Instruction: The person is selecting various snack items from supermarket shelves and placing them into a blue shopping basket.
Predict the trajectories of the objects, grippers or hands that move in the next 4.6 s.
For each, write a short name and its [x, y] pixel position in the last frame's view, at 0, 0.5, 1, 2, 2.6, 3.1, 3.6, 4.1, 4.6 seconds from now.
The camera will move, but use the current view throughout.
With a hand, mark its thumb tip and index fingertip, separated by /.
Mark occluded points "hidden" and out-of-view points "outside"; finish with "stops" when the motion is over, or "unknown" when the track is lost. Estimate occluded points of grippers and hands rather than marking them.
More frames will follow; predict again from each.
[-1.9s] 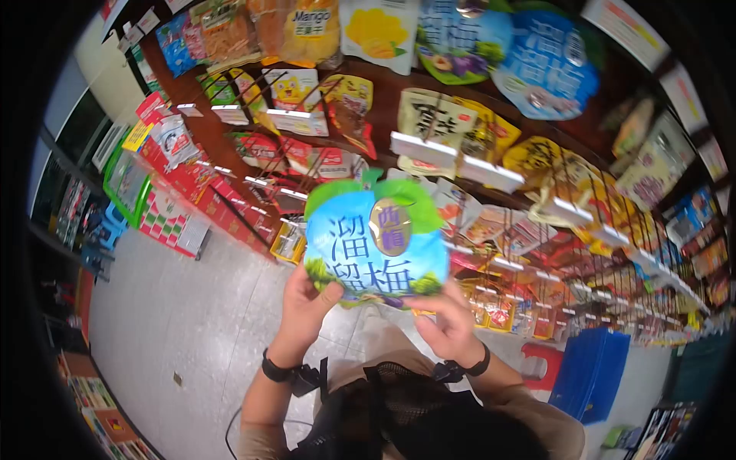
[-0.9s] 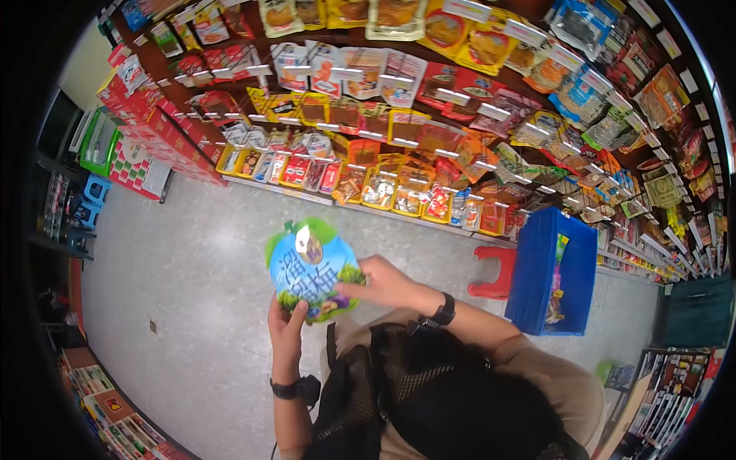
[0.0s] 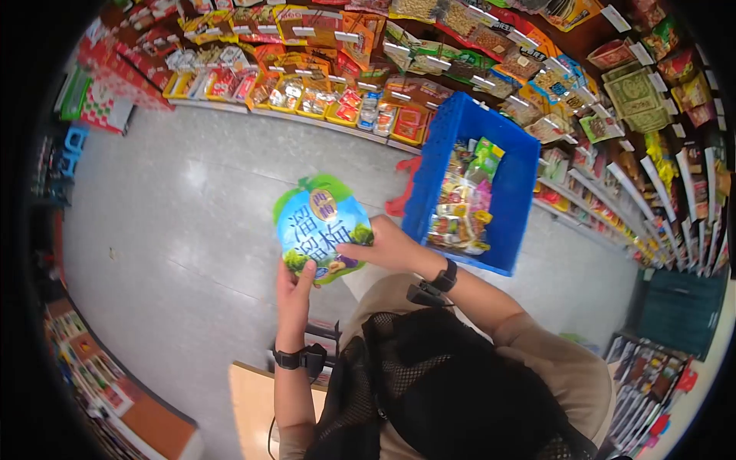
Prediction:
blue and green plum snack bag: [323, 229] [450, 273] [476, 241] [455, 157] stops
purple spouted jelly pouch: hidden hidden hidden hidden hidden hidden [662, 217] [654, 242] [641, 287]
left hand: [312, 262]/[302, 245] [446, 314]/[444, 311] [491, 242]/[485, 243] [515, 337]/[512, 336] [552, 315]/[549, 314] [657, 213]/[656, 209] [662, 218]/[664, 213] [657, 242]/[654, 241] [644, 288]/[640, 284]
right hand: [342, 250]/[341, 243] [485, 293]/[479, 287] [517, 236]/[514, 239] [572, 253]/[571, 253] [620, 244]/[619, 241] [657, 214]/[658, 211] [661, 217]/[662, 214] [654, 248]/[650, 245] [642, 290]/[637, 290]

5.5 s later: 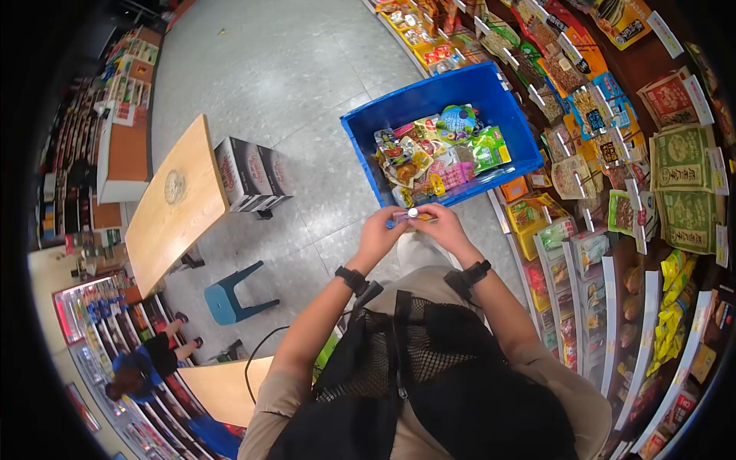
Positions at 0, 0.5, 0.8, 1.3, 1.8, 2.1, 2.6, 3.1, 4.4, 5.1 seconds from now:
purple spouted jelly pouch: [411, 217] [405, 199] [380, 167] hidden hidden hidden hidden hidden hidden hidden
left hand: [409, 223]/[404, 212] [398, 178]/[400, 173] [361, 140]/[364, 129] [234, 178]/[235, 177] [254, 96]/[256, 99] [260, 20]/[267, 17] [249, 51]/[250, 54] outside outside outside
right hand: [414, 220]/[416, 211] [408, 180]/[411, 181] [378, 156]/[380, 151] [373, 153]/[378, 159] [367, 46]/[364, 46] [344, 3]/[341, 4] [364, 45]/[364, 49] outside outside outside

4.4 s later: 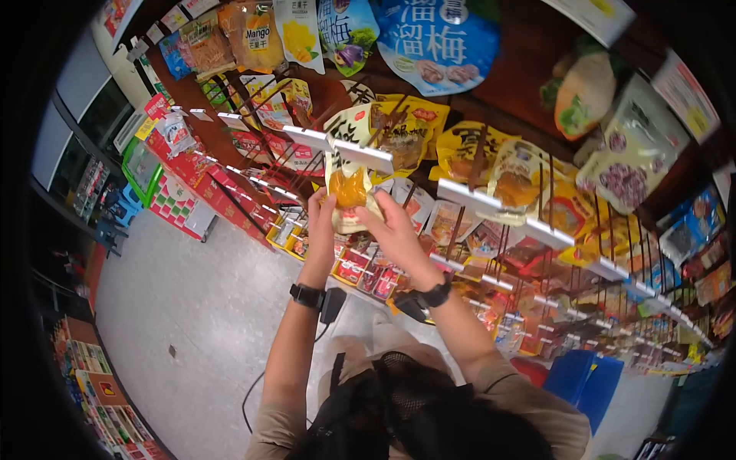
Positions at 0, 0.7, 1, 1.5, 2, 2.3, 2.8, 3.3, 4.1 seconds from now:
cream chicken snack pack with black lettering: [351, 170] [398, 416] [434, 453] outside outside outside outside [586, 444] [576, 408]
left hand: [333, 198]/[335, 194] outside/[377, 457] outside outside outside outside outside [600, 455]/[597, 454] [578, 452]/[574, 451]
right hand: [362, 211]/[363, 203] [422, 459]/[416, 447] outside outside outside outside outside [607, 448]/[603, 447] [601, 436]/[597, 438]

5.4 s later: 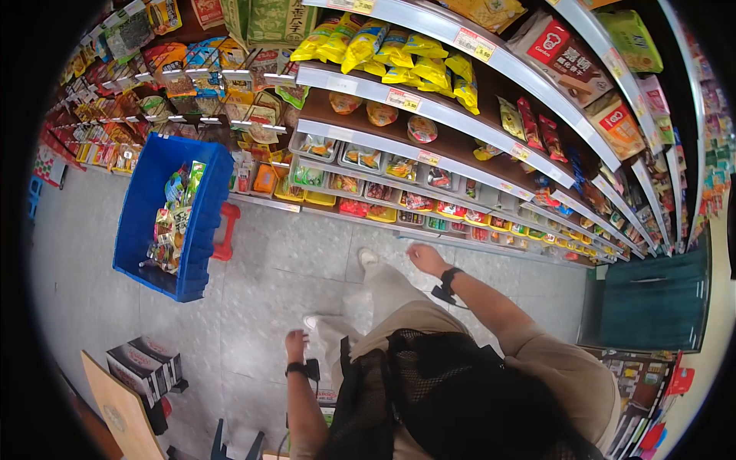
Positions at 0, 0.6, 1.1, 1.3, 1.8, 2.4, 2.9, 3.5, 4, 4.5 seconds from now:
white and green snack packet: hidden hidden [330, 239] [303, 282] [247, 333] [179, 319] [177, 262] [147, 210] [147, 210] hidden
left hand: [299, 329]/[303, 330] [366, 162]/[358, 167] [334, 243]/[332, 243] [297, 308]/[296, 304] [239, 385]/[242, 379] [162, 330]/[168, 335] [148, 270]/[151, 269] [156, 387]/[160, 389] [108, 346]/[112, 345] [83, 331]/[86, 335]
right hand: [412, 256]/[409, 254] [385, 184]/[380, 171] [368, 219]/[364, 222] [306, 271]/[309, 280] [219, 355]/[224, 358] [159, 324]/[167, 325] [153, 266]/[155, 268] [122, 282]/[123, 286] [96, 273]/[98, 277] [112, 237]/[116, 238]

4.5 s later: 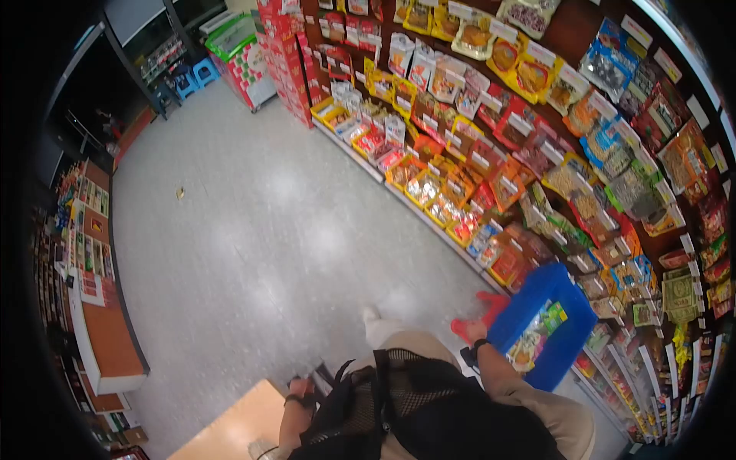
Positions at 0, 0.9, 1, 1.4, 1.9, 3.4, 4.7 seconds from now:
red bag of brown sugar: hidden [332, 25] [332, 25] [332, 25] [332, 25] [292, 38] [271, 113]
left hand: [308, 373]/[311, 380] [271, 245]/[275, 247] [269, 219]/[273, 221] [282, 124]/[285, 129] [292, 54]/[293, 58] [287, 36]/[289, 38] [258, 106]/[265, 111]
right hand: [465, 323]/[465, 324] [416, 222]/[419, 226] [407, 200]/[409, 204] [349, 115]/[346, 117] [333, 47]/[332, 48] [299, 33]/[298, 35] [283, 113]/[283, 118]

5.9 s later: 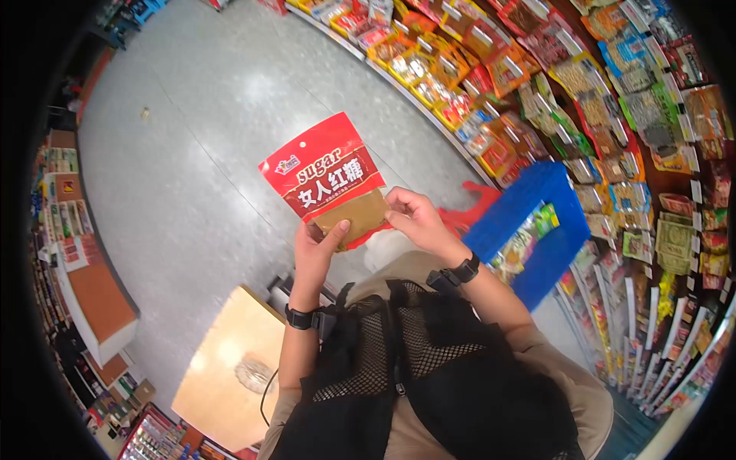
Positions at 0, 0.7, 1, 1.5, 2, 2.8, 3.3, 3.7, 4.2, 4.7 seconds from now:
red bag of brown sugar: [328, 184] [500, 264] [513, 286] [523, 262] [523, 262] hidden hidden hidden hidden hidden
left hand: [346, 220]/[336, 202] [516, 305]/[514, 286] [522, 294]/[520, 290] [483, 312]/[479, 306] [485, 365]/[483, 365] [529, 372]/[526, 369] [553, 386]/[550, 385] [551, 388]/[548, 386] [588, 379]/[587, 378] [621, 351]/[620, 349]
right hand: [389, 213]/[387, 213] [529, 301]/[525, 299] [535, 303]/[531, 301] [546, 310]/[541, 311] [561, 341]/[559, 344] [589, 346]/[587, 346] [591, 358]/[589, 361] [594, 374]/[592, 373] [615, 365]/[618, 361] [617, 352]/[617, 348]

